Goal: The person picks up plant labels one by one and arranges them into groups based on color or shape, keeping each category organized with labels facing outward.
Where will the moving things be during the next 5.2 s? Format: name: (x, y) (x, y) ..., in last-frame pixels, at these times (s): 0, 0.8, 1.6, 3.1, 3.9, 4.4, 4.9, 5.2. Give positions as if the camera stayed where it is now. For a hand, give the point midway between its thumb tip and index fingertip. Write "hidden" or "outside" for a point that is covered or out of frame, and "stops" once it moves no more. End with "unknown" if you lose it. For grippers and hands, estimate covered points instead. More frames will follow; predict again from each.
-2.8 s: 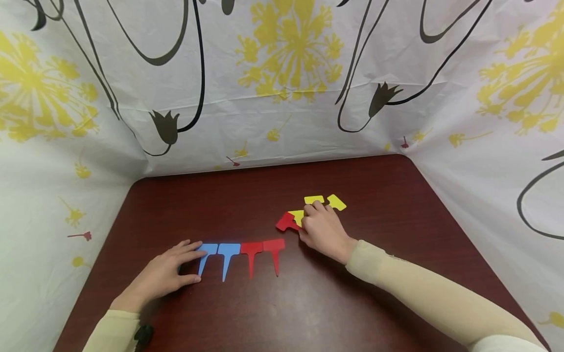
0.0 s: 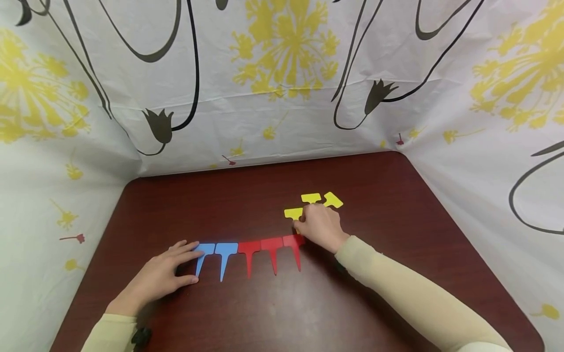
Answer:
yellow T-shaped plant label: (294, 216) (293, 215) (290, 206) (317, 231) (315, 238) stops
right hand: (306, 227) (303, 224) (301, 216) (331, 242) (329, 250) (328, 250) (329, 246) (329, 237)

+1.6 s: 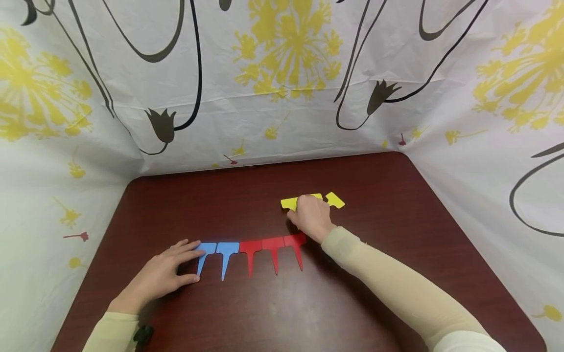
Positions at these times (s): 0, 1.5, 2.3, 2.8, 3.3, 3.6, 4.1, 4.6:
yellow T-shaped plant label: (292, 206) (318, 231) (317, 238) stops
right hand: (302, 216) (332, 242) (330, 250) (329, 251) (331, 246) (330, 237) (329, 220) (324, 209)

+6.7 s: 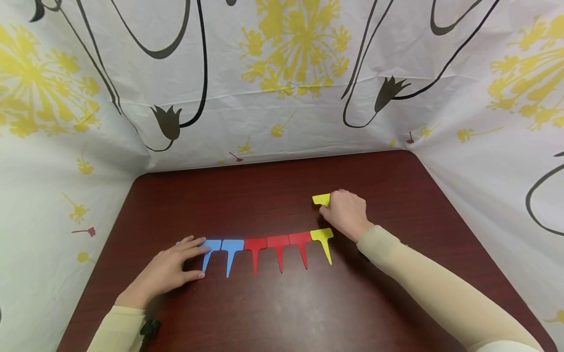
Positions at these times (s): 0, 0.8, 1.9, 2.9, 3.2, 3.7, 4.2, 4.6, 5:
yellow T-shaped plant label: (323, 201) (340, 218) (344, 233) stops
yellow T-shaped plant label: (337, 200) (337, 200) (337, 200) (337, 200) (337, 200) (335, 192) (325, 196) (325, 195) (330, 195)
right hand: (336, 212) (353, 229) (357, 244) (356, 227) (343, 219) (331, 213) (337, 215) (338, 214) (347, 214)

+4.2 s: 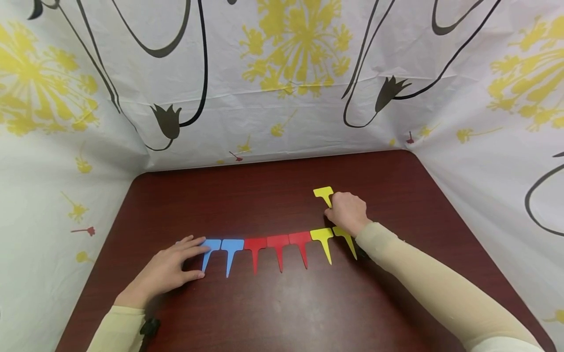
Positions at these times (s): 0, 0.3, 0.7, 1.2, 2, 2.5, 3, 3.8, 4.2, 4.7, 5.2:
yellow T-shaped plant label: (325, 196) (325, 195) (330, 195) (345, 200) (361, 218) (365, 225) (368, 229) stops
right hand: (338, 215) (338, 214) (347, 215) (366, 222) (383, 242) (388, 250) (391, 255) (388, 248) (384, 244) (383, 243) (380, 241)

